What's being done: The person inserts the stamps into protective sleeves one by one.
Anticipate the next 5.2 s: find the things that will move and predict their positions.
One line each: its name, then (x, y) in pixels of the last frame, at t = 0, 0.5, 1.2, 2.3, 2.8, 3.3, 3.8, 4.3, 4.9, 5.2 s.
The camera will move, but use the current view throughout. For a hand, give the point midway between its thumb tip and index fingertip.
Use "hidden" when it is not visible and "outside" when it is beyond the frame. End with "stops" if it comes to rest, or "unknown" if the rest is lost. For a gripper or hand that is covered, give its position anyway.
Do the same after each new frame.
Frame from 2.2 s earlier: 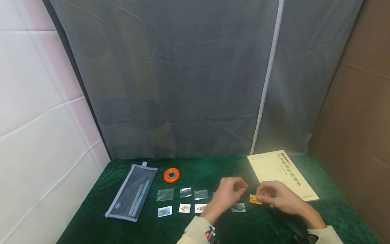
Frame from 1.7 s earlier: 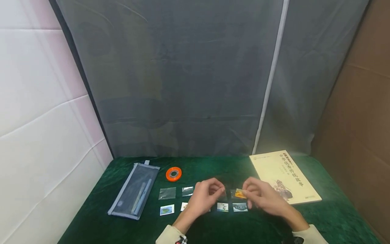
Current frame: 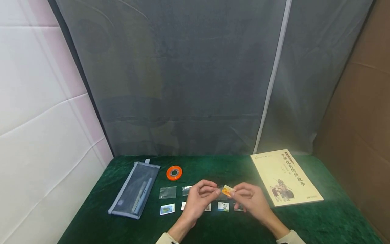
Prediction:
orange-yellow stamp: (227, 191) (227, 194) (225, 193) (224, 194) (228, 198) (247, 202) (257, 205) (259, 205) hidden hidden
clear plastic sleeve: (222, 190) (224, 193) (223, 193) (223, 194) (227, 198) (245, 202) (255, 204) (257, 206) hidden hidden
left hand: (210, 186) (212, 190) (212, 189) (214, 190) (218, 195) (232, 196) (242, 200) (243, 198) (230, 191) (229, 191)
right hand: (223, 192) (222, 194) (222, 195) (221, 196) (221, 192) (237, 196) (247, 199) (248, 200) (235, 205) (235, 206)

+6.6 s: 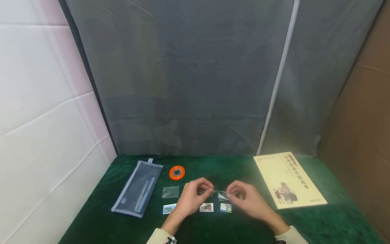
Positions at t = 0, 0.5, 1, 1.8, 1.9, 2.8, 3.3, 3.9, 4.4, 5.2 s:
gray-blue stamp: (224, 195) (227, 191) (227, 192) (227, 193) (228, 194) (227, 195) (225, 194) (224, 193) (224, 194) (235, 197)
clear plastic sleeve: (216, 192) (219, 191) (221, 192) (222, 193) (222, 194) (225, 195) (224, 194) (224, 193) (224, 194) (234, 197)
left hand: (205, 188) (207, 189) (209, 190) (210, 192) (210, 192) (213, 194) (212, 192) (211, 192) (212, 191) (222, 193)
right hand: (218, 193) (222, 189) (222, 190) (222, 192) (222, 193) (221, 194) (221, 193) (222, 194) (221, 193) (227, 191)

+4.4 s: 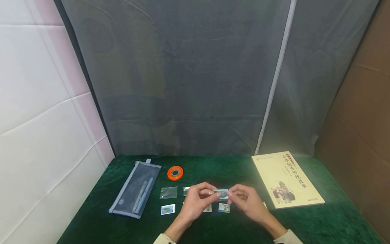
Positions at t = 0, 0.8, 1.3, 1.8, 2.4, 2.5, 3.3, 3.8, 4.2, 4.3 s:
gray-blue stamp: (222, 194) (233, 197) (244, 209) (244, 208) (243, 209) (243, 209) hidden hidden hidden hidden
clear plastic sleeve: (222, 194) (232, 197) (242, 209) (243, 208) (242, 209) (241, 209) hidden hidden hidden hidden
left hand: (211, 192) (220, 193) (227, 202) (228, 204) (227, 201) (224, 198) (213, 191) stops
right hand: (219, 194) (225, 191) (233, 204) (232, 202) (232, 203) (231, 202) (215, 208) (216, 206) (217, 202) (217, 203)

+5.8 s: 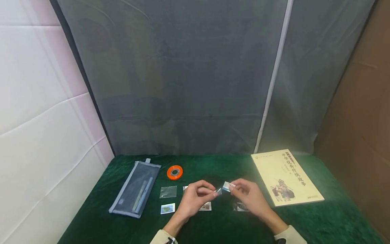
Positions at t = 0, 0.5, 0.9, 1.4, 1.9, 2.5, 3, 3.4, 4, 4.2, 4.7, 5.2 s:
white, green and blue stamp: (229, 187) (227, 191) (226, 194) (225, 196) (226, 194) (224, 194) (223, 194) (222, 194) (223, 197) (225, 200) (224, 207) (223, 207)
clear plastic sleeve: (219, 191) (220, 192) (221, 194) (222, 195) (222, 195) (222, 194) (222, 194) (222, 194) (222, 198) (224, 200) (223, 207) (223, 207)
left hand: (208, 191) (208, 191) (209, 192) (209, 192) (210, 193) (210, 192) (211, 193) (211, 192) (213, 195) (215, 197) (212, 202) (210, 201)
right hand: (220, 187) (219, 190) (218, 194) (217, 195) (218, 194) (218, 193) (218, 192) (218, 193) (218, 194) (216, 194) (216, 201) (216, 201)

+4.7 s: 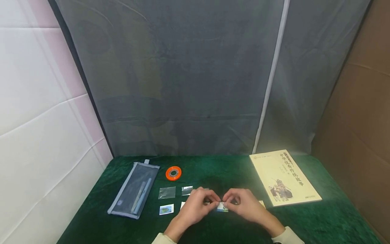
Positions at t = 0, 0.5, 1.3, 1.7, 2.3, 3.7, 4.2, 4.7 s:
white stamp with brown figure: (205, 207) (205, 207) (205, 207) (203, 207) (202, 207) (226, 186) stops
clear plastic sleeve: hidden hidden (203, 193) (203, 193) (202, 192) (217, 193) (216, 190) (218, 190)
left hand: (211, 202) (209, 201) (194, 187) (194, 190) (194, 191) (206, 190) stops
right hand: (215, 202) (215, 201) (207, 203) (197, 206) (196, 204) (220, 183) stops

